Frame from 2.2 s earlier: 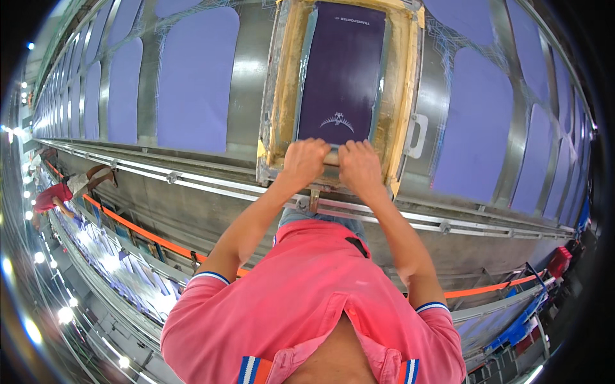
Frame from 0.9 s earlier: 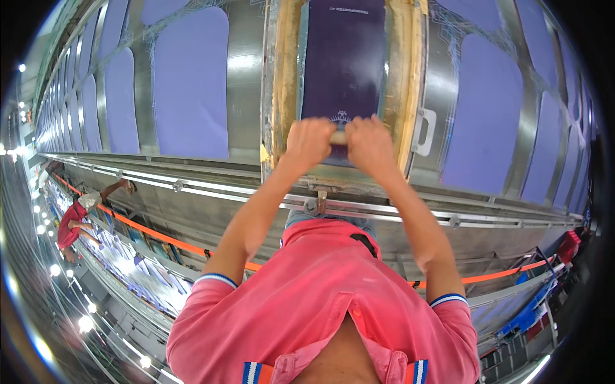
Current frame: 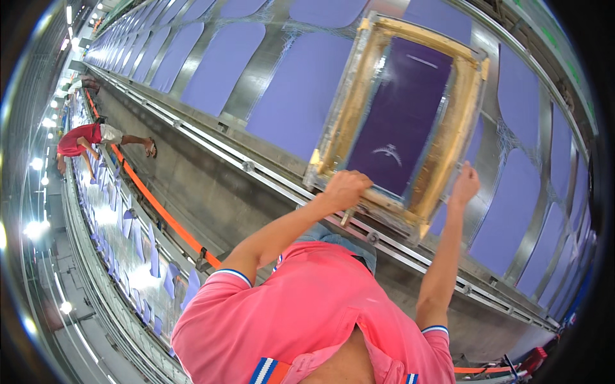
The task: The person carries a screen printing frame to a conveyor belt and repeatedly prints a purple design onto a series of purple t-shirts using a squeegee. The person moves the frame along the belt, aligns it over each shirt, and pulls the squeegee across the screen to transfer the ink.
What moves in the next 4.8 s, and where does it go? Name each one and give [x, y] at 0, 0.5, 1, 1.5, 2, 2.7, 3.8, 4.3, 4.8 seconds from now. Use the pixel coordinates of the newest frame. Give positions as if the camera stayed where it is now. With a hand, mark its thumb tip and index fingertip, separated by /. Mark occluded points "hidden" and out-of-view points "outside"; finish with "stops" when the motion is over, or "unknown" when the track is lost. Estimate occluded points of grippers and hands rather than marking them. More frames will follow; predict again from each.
screen printing frame with purple mesh: [400, 117] [343, 106] [337, 114] [334, 102] [335, 102] [330, 94] stops
wooden-handled squeegee: [366, 195] [313, 119] [345, 44] [301, 141] [308, 138] [362, 36] [352, 62] [351, 62] [293, 158]
left hand: [356, 191]/[368, 184] [300, 115]/[313, 111] [330, 47]/[333, 47] [288, 140]/[295, 136] [297, 135]/[309, 127] [352, 35]/[358, 36] [340, 61]/[343, 61] [337, 59]/[343, 60] [285, 159]/[294, 151]
right hand: [466, 163]/[459, 172] [395, 139]/[390, 147] [392, 144]/[392, 151] [393, 134]/[391, 140] [393, 135]/[393, 140] [372, 46]/[375, 42] [364, 70]/[364, 68] [362, 68]/[362, 66] [310, 155]/[318, 150]

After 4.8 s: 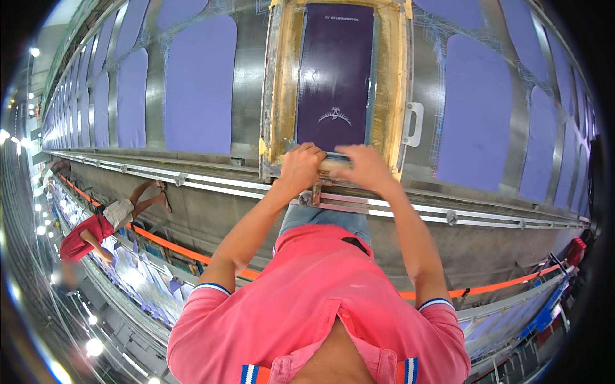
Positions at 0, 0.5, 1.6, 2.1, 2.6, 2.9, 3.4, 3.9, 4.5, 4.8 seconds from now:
screen printing frame with purple mesh: [336, 77] [341, 70] [244, 78] stops
wooden-handled squeegee: [327, 165] [325, 158] [231, 160] [250, 36] [255, 16] [244, 107] [246, 76] [258, 7] [238, 159] [239, 151]
left hand: [317, 168]/[322, 156] [310, 159]/[321, 151] [221, 160]/[228, 151] [240, 41]/[245, 36] [241, 21]/[249, 18] [229, 109]/[237, 105] [230, 80]/[236, 77] [243, 14]/[248, 10] [228, 157]/[236, 150] [229, 153]/[238, 146]
right hand: [346, 156]/[351, 147] [420, 93]/[418, 101] [317, 82]/[323, 87] [287, 38]/[301, 28] [269, 18]/[270, 15] [256, 106]/[256, 103] [258, 79]/[259, 76] [272, 14]/[273, 10] [248, 153]/[248, 140] [320, 85]/[330, 84]

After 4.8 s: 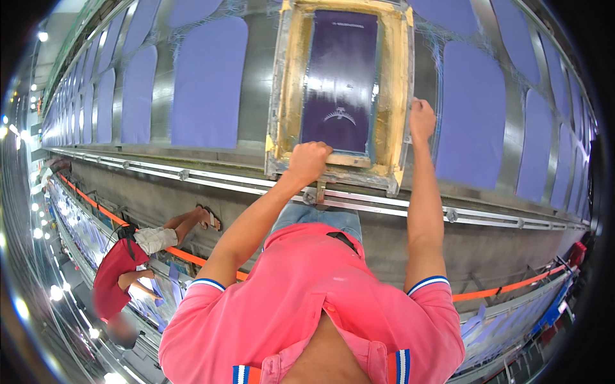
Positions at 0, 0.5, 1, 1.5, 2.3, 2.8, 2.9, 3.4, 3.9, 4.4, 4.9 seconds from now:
screen printing frame with purple mesh: [341, 82] [268, 65] [233, 70] [243, 72] [225, 71] [225, 71] [225, 71] [225, 71] [225, 71] [228, 66] [204, 69]
wooden-handled squeegee: [332, 158] [259, 147] [215, 146] [223, 129] [245, 9] [223, 142] [221, 144] [245, 9] [231, 67] [218, 139] [197, 143]
left hand: [321, 159]/[329, 152] [246, 148]/[255, 137] [204, 148]/[214, 139] [216, 132]/[221, 119] [232, 14]/[240, 10] [215, 140]/[221, 135] [215, 143]/[218, 141] [232, 16]/[239, 12] [219, 71]/[226, 68] [213, 142]/[219, 132] [185, 146]/[195, 136]
right hand: [417, 101]/[421, 101] [348, 80]/[349, 79] [299, 80]/[304, 81] [302, 82]/[310, 81] [256, 11]/[257, 9] [233, 138]/[233, 136] [231, 142]/[232, 140] [255, 12]/[255, 11] [243, 65]/[242, 64] [258, 90]/[277, 75] [258, 71]/[265, 73]

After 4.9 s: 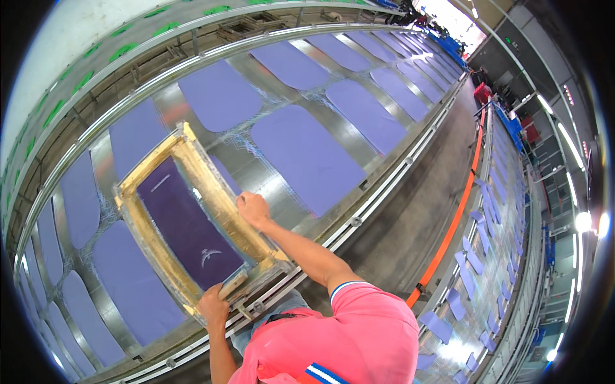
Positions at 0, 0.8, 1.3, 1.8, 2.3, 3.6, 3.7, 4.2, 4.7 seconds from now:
screen printing frame with purple mesh: [187, 226] [135, 272] [139, 276] stops
wooden-handled squeegee: [225, 290] [168, 328] [179, 333] [135, 268] [111, 211] [110, 211] [110, 209] [155, 310] [167, 335]
left hand: [216, 300]/[217, 286] [163, 334]/[164, 324] [177, 338]/[174, 330] [132, 273]/[133, 267] [106, 220]/[108, 215] [105, 220]/[107, 215] [104, 216]/[105, 215] [149, 314]/[152, 306] [163, 338]/[163, 329]
right hand: [236, 199]/[238, 200] [179, 254]/[182, 254] [184, 244]/[189, 244] [173, 243]/[179, 233] [116, 212]/[115, 206] [117, 210]/[118, 207] [117, 209]/[119, 205] [160, 303]/[158, 301] [174, 257]/[183, 253]

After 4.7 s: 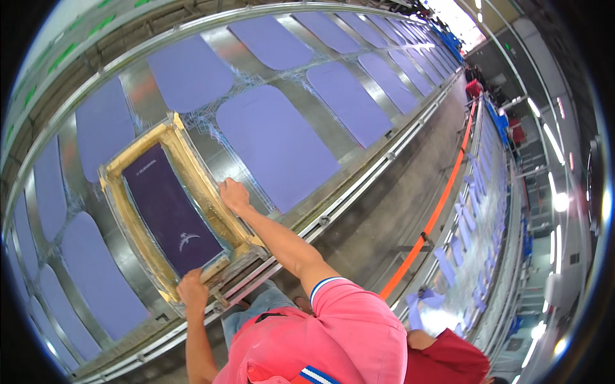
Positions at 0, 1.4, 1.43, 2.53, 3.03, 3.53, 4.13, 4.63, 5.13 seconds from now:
screen printing frame with purple mesh: [171, 211] [101, 260] [109, 260] [107, 270] [107, 270] [107, 270] [107, 270] [107, 274] [97, 269]
wooden-handled squeegee: [205, 276] [135, 317] [140, 318] [84, 207] [142, 320] [90, 226] [110, 270] [145, 324] [136, 325]
left hand: [199, 281]/[200, 270] [138, 329]/[137, 321] [140, 328]/[138, 321] [80, 219]/[82, 214] [136, 323]/[136, 315] [86, 234]/[88, 232] [106, 278]/[107, 276] [140, 328]/[140, 320] [132, 329]/[132, 321]
right hand: [221, 184]/[228, 181] [146, 243]/[151, 243] [147, 240]/[152, 241] [91, 208]/[91, 204] [145, 315]/[144, 311] [96, 224]/[96, 222] [116, 267]/[115, 265] [137, 268]/[141, 256] [131, 240]/[142, 242]

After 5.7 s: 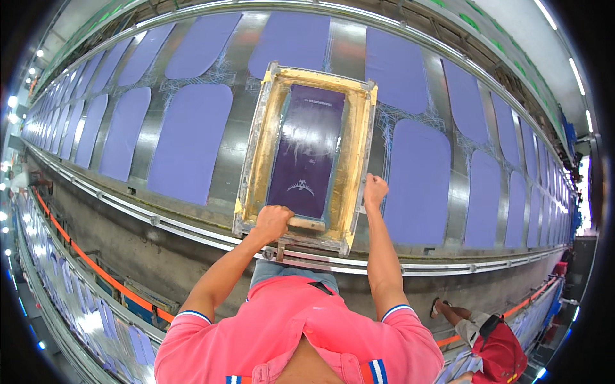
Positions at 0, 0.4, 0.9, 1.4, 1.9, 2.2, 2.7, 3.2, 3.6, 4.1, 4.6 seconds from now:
screen printing frame with purple mesh: [307, 154] [304, 158] [305, 156] [305, 156] [305, 156] [305, 156] [305, 156] [305, 156] [303, 161] [237, 141] [216, 141]
wooden-handled squeegee: [293, 221] [290, 232] [308, 145] [325, 90] [292, 216] [298, 181] [321, 94] [291, 225] [289, 227] [222, 209] [190, 206]
left hand: [282, 223]/[291, 216] [283, 233]/[286, 227] [298, 145]/[305, 139] [313, 92]/[315, 91] [282, 212]/[290, 208] [284, 180]/[291, 178] [310, 95]/[311, 94] [279, 223]/[288, 217] [277, 229]/[287, 221] [210, 210]/[220, 202] [181, 206]/[191, 200]
right hand: [369, 175]/[370, 182] [367, 174]/[368, 182] [364, 147]/[371, 143] [333, 97]/[332, 95] [306, 216]/[304, 212] [312, 185]/[311, 183] [333, 101]/[330, 99] [303, 225]/[304, 220] [367, 176]/[370, 179] [300, 157]/[302, 158] [270, 159]/[273, 163]

